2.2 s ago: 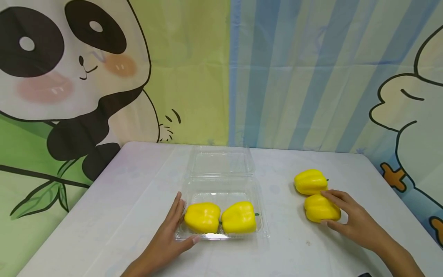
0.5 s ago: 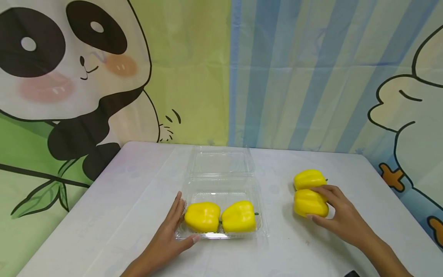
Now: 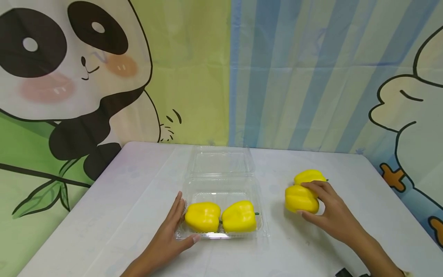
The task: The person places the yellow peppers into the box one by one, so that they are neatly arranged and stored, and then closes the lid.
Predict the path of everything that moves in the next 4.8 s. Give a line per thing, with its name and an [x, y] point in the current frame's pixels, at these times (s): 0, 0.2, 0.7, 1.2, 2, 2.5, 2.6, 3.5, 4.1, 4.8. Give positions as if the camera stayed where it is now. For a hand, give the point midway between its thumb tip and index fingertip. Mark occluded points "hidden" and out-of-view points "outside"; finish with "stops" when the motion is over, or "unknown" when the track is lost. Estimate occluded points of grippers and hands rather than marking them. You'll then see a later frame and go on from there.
yellow bell pepper: [302, 200] [301, 197] [292, 197] [284, 194] [266, 188] [256, 185] [253, 184] [233, 180] [220, 185] [211, 184]
right hand: [299, 201] [299, 198] [290, 197] [282, 194] [264, 189] [254, 186] [252, 184] [230, 178] [214, 183] [205, 183]

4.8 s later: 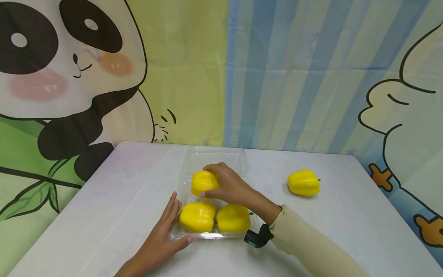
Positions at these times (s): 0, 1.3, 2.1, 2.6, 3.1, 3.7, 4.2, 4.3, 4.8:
yellow bell pepper: [206, 184] [199, 190] stops
right hand: [200, 183] [194, 187] [201, 186] [202, 188] [202, 189] [208, 187] [223, 180] [225, 180] [238, 177]

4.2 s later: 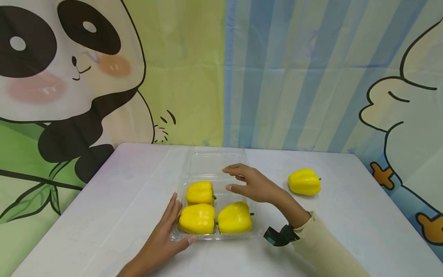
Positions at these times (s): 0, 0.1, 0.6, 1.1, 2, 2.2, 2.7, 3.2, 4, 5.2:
right hand: [223, 180] [225, 180] [237, 177] [251, 183] [284, 173] [290, 171] [302, 167] [308, 168] [303, 177] [298, 174]

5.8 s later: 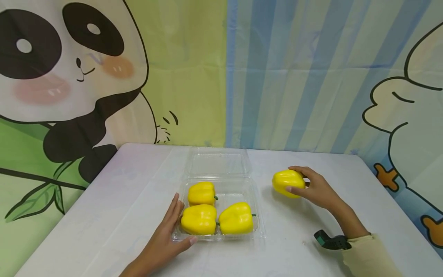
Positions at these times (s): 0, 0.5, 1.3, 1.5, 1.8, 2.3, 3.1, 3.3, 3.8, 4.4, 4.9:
yellow bell pepper: [289, 184] [282, 183] [267, 180] [264, 179] [257, 180] [246, 183] [236, 187] stops
right hand: [287, 178] [280, 177] [266, 174] [263, 174] [256, 175] [245, 179] [234, 183] [234, 183] [233, 186] stops

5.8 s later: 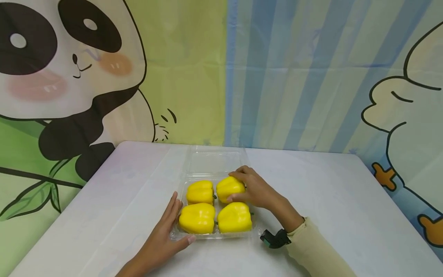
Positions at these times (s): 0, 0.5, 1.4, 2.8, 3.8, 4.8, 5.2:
right hand: [226, 187] [226, 187] [231, 184] [233, 185] [236, 180] [252, 161] [251, 159]

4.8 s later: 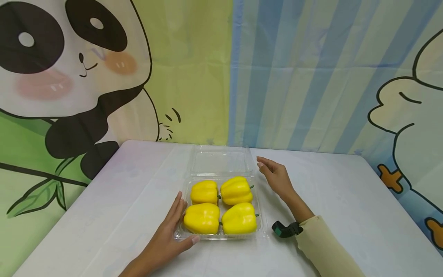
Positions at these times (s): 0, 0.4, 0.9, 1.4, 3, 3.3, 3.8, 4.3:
clear plastic clamshell box lid: [221, 161] [221, 161] [221, 160] [221, 160] [223, 146] [223, 145] [222, 151] [221, 158]
right hand: [257, 161] [255, 159] [253, 160] [251, 161] [257, 148] [258, 147] [259, 149] [259, 153]

